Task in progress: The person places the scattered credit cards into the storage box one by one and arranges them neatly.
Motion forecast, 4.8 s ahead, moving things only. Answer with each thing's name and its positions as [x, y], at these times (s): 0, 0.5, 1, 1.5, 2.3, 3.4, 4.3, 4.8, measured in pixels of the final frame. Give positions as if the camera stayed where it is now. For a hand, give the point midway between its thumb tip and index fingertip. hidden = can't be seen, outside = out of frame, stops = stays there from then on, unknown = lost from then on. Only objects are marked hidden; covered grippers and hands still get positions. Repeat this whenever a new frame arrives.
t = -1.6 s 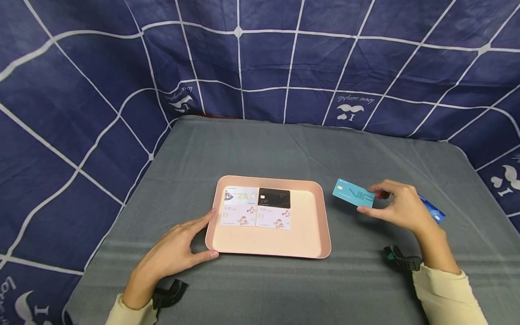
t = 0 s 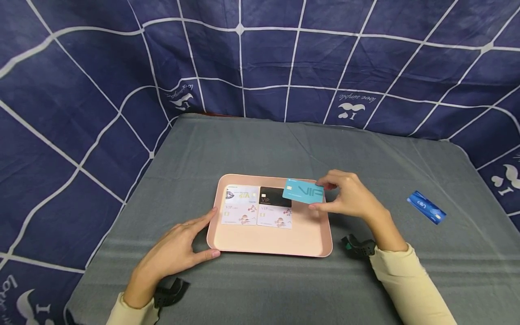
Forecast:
teal VIP card: [303, 191] [291, 191] [279, 197] [265, 203] [251, 214] [238, 231] [237, 236] [236, 237]
right hand: [311, 199] [300, 198] [287, 204] [272, 208] [257, 219] [245, 234] [249, 238] [247, 238]

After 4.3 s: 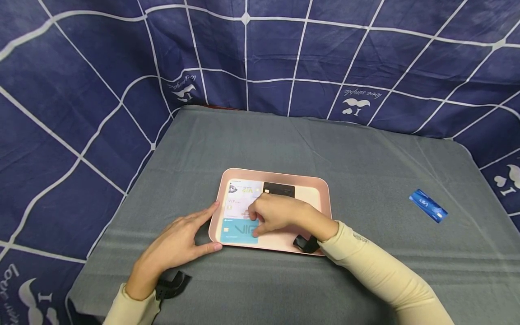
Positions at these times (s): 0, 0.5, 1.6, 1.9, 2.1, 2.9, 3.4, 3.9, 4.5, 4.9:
right hand: [252, 233] [250, 233] [260, 211] [270, 210] [277, 209] [313, 203] [328, 205] [360, 197] [404, 189] [417, 192]

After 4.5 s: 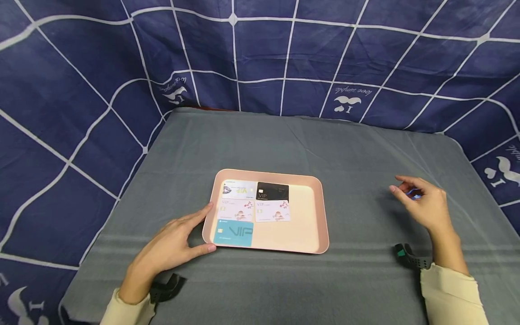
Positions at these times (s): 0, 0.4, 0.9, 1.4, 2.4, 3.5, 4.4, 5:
dark blue VIP card: [415, 194] [415, 194] [420, 197] [420, 199] [421, 199] [422, 199] [410, 197] [393, 193]
right hand: [396, 184] [408, 187] [423, 192] [427, 197] [426, 201] [426, 201] [412, 197] [394, 193]

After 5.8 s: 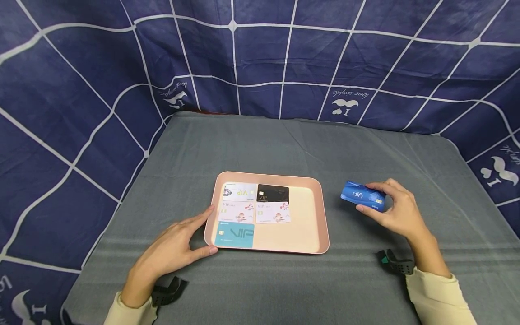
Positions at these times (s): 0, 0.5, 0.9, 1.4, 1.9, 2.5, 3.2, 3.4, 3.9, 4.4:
dark blue VIP card: [363, 197] [348, 199] [334, 200] [307, 212] [299, 224] [296, 232] [290, 235] [290, 235] [286, 237] [276, 237]
right hand: [364, 199] [347, 202] [331, 202] [303, 214] [294, 227] [293, 236] [287, 241] [292, 238] [295, 238] [284, 237]

